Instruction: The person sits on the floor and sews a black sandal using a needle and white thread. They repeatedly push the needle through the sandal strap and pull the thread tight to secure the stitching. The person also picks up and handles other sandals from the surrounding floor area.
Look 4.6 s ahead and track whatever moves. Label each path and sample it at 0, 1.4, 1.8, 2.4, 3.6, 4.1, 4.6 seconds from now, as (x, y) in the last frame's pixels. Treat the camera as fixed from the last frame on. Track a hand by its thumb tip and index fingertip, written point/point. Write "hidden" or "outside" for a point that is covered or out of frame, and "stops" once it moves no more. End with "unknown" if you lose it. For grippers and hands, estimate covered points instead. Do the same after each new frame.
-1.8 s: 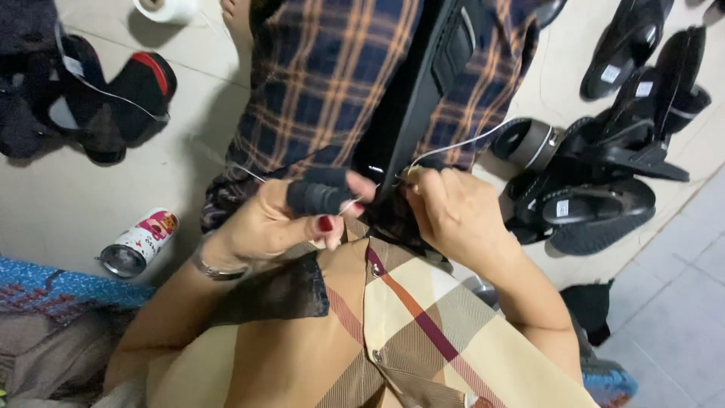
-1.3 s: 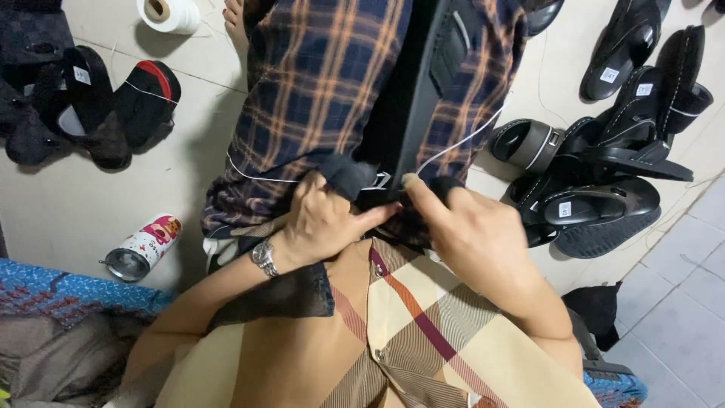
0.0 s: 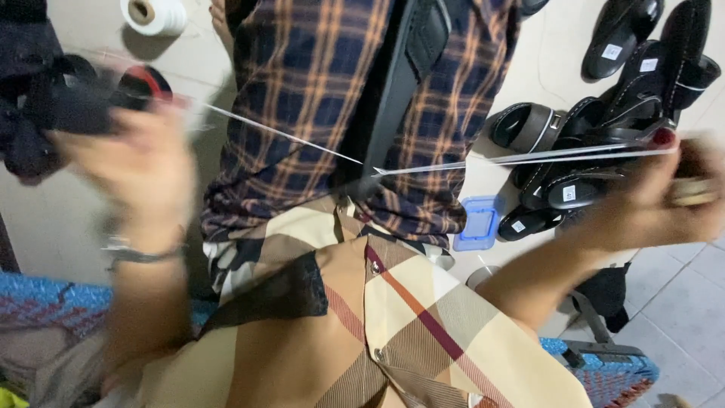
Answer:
wooden-handled sewing awl: (691, 193) (411, 161) (424, 161) (395, 163) (580, 212) (480, 213) (705, 193)
white sewing thread: (391, 171) (383, 173) (386, 172) (361, 177) (396, 183) (397, 184) (408, 171)
left hand: (144, 113)/(129, 126) (340, 200)/(338, 87) (366, 212)/(381, 99) (327, 206)/(342, 192) (376, 195)/(341, 193) (378, 200)/(352, 176) (187, 99)/(137, 104)
right hand: (680, 169)/(679, 162) (424, 180)/(402, 154) (426, 187)/(395, 154) (407, 178)/(411, 168) (530, 225)/(523, 203) (455, 226)/(445, 201) (693, 155)/(683, 162)

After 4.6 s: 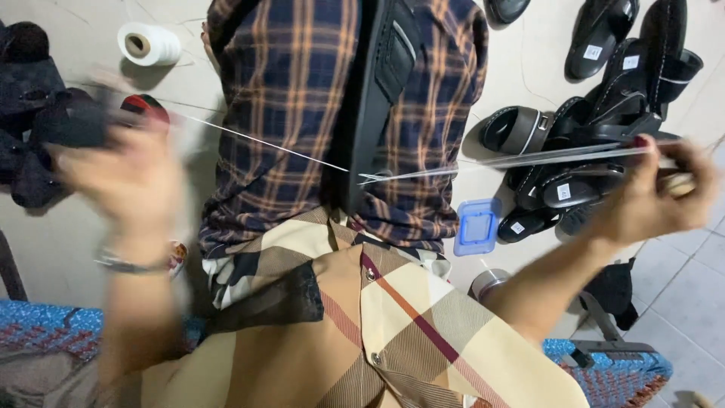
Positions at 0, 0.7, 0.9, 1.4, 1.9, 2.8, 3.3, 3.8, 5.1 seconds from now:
wooden-handled sewing awl: (675, 184) (482, 196) (499, 126) (414, 174) (404, 174) (441, 198) stops
white sewing thread: (381, 178) (420, 199) (416, 185) (379, 171) (449, 149) (449, 149) (449, 149) (449, 149) (405, 158)
left hand: (173, 121)/(124, 127) (333, 200)/(280, 203) (327, 237)/(285, 246) (299, 179)/(251, 70) (356, 222)/(350, 127) (430, 196)/(433, 186) (413, 233)/(412, 193) (333, 220)/(335, 115) (322, 197)/(315, 190)
right hand: (666, 148)/(658, 155) (485, 195)/(471, 194) (459, 114)/(458, 128) (411, 188)/(390, 164) (411, 197)/(378, 164) (439, 218)/(431, 195) (462, 213)/(437, 204) (493, 291)/(434, 225) (526, 212)/(521, 215)

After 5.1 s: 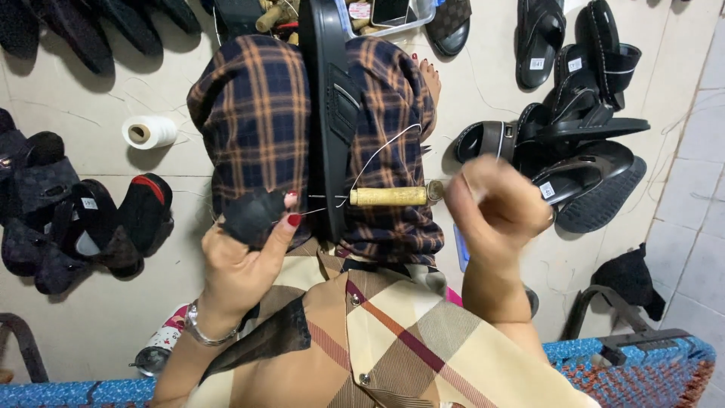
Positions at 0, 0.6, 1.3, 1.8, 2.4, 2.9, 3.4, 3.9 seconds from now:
black sandal with white-striped strap: (332, 111) (332, 111) (332, 111) (348, 119) (337, 117) (337, 117) (337, 117) (343, 120)
wooden-handled sewing awl: (383, 196) (337, 189) (407, 216) (386, 215) (590, 159) (415, 151) (440, 168) (363, 178)
white sewing thread: (358, 178) (336, 204) (343, 197) (358, 197) (341, 203) (351, 196) stops
left hand: (297, 224)/(290, 219) (303, 226)/(307, 220) (316, 228)/(277, 198) (358, 226)/(325, 203) (167, 199)/(142, 196) (326, 215)/(286, 227) (159, 194)/(124, 204) (340, 237)/(309, 165)
right hand: (478, 207)/(472, 210) (358, 204)/(358, 191) (403, 251)/(395, 203) (405, 220)/(391, 201) (578, 149)/(571, 153) (419, 151)/(412, 159) (451, 168)/(423, 136) (379, 194)/(352, 175)

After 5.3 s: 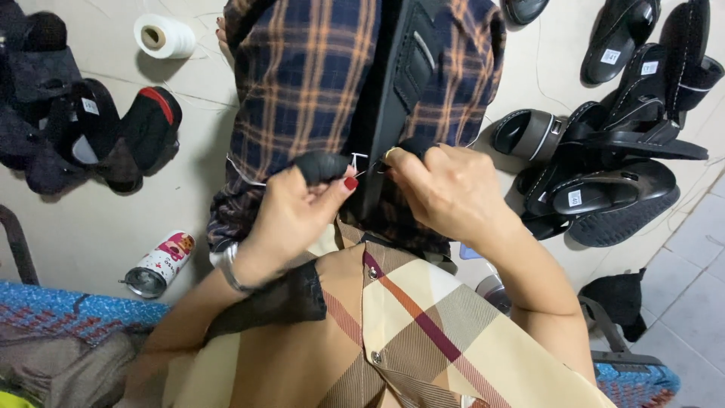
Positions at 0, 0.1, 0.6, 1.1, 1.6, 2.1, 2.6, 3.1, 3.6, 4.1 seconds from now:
black sandal with white-striped strap: (395, 73) (399, 72) (401, 68) (406, 75) (400, 68) (400, 68) (400, 68) (389, 95) (381, 140) (389, 136)
wooden-handled sewing awl: (392, 158) (387, 158) (453, 175) (465, 167) (565, 155) (433, 187) (487, 120) (379, 194) (396, 200) (411, 205)
white sewing thread: (360, 170) (355, 163) (385, 163) (400, 170) (401, 158) (390, 169) (396, 153) (433, 164) (376, 215) (376, 210)
left hand: (361, 186)/(352, 164) (380, 198)/(352, 167) (377, 201)/(342, 130) (389, 195)/(370, 130) (291, 149)/(272, 163) (344, 210)/(313, 207) (345, 221)/(305, 229) (361, 232)/(344, 173) (172, 165)/(159, 155) (352, 249)/(372, 144)
right hand: (398, 170)/(392, 155) (406, 178)/(388, 162) (410, 174)/(430, 162) (428, 193)/(438, 167) (559, 151)/(559, 141) (409, 194)/(416, 161) (458, 105)/(459, 106) (355, 185)/(397, 110) (486, 211)/(470, 178) (410, 219)/(385, 196)

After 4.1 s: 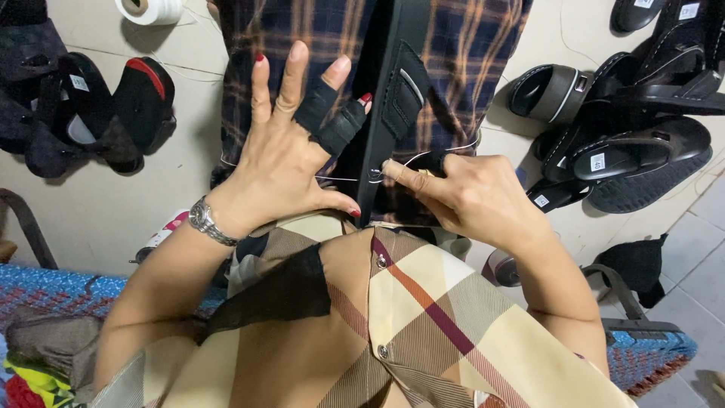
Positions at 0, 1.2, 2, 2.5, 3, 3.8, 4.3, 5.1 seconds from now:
black sandal with white-striped strap: (391, 95) (400, 83) (392, 84) (389, 77) (389, 77) (398, 81) (398, 79) (405, 76)
wooden-handled sewing awl: (417, 172) (387, 168) (424, 195) (451, 178) (487, 155) (424, 158) (388, 146) (478, 198)
white sewing thread: (378, 179) (414, 140) (390, 168) (382, 154) (391, 174) (383, 161) (357, 159) (392, 158)
left hand: (355, 222)/(371, 103) (372, 206)/(342, 174) (373, 206)/(349, 131) (143, 102)/(92, 104) (352, 182)/(334, 148) (360, 206)/(380, 78) (364, 189)/(342, 118) (364, 185)/(331, 150)
right hand: (417, 188)/(388, 163) (416, 187)/(389, 169) (429, 199)/(416, 170) unknown

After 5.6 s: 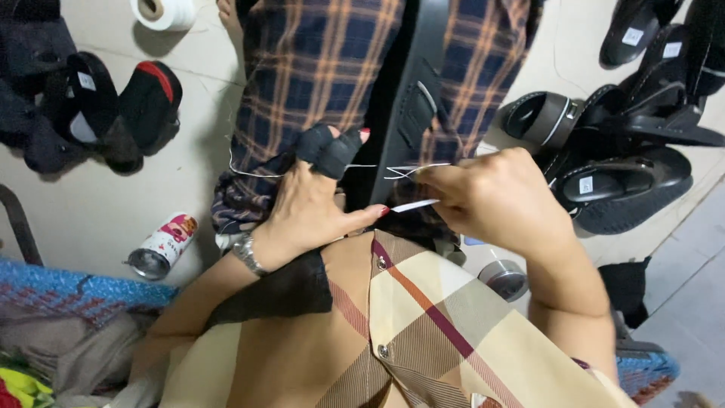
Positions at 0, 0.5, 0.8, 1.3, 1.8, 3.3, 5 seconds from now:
wooden-handled sewing awl: (439, 202) (449, 203) (454, 204) (453, 122) (489, 156) (390, 176) (468, 198)
white sewing thread: (401, 171) (388, 173) (392, 178) (373, 170) (394, 169) (355, 179) (388, 186)
left hand: (381, 204)/(356, 130) (190, 120)/(161, 93) (345, 225)/(352, 220) (363, 219)/(316, 218) (354, 234)/(308, 225) (349, 197)/(348, 175) (319, 190)/(293, 189)

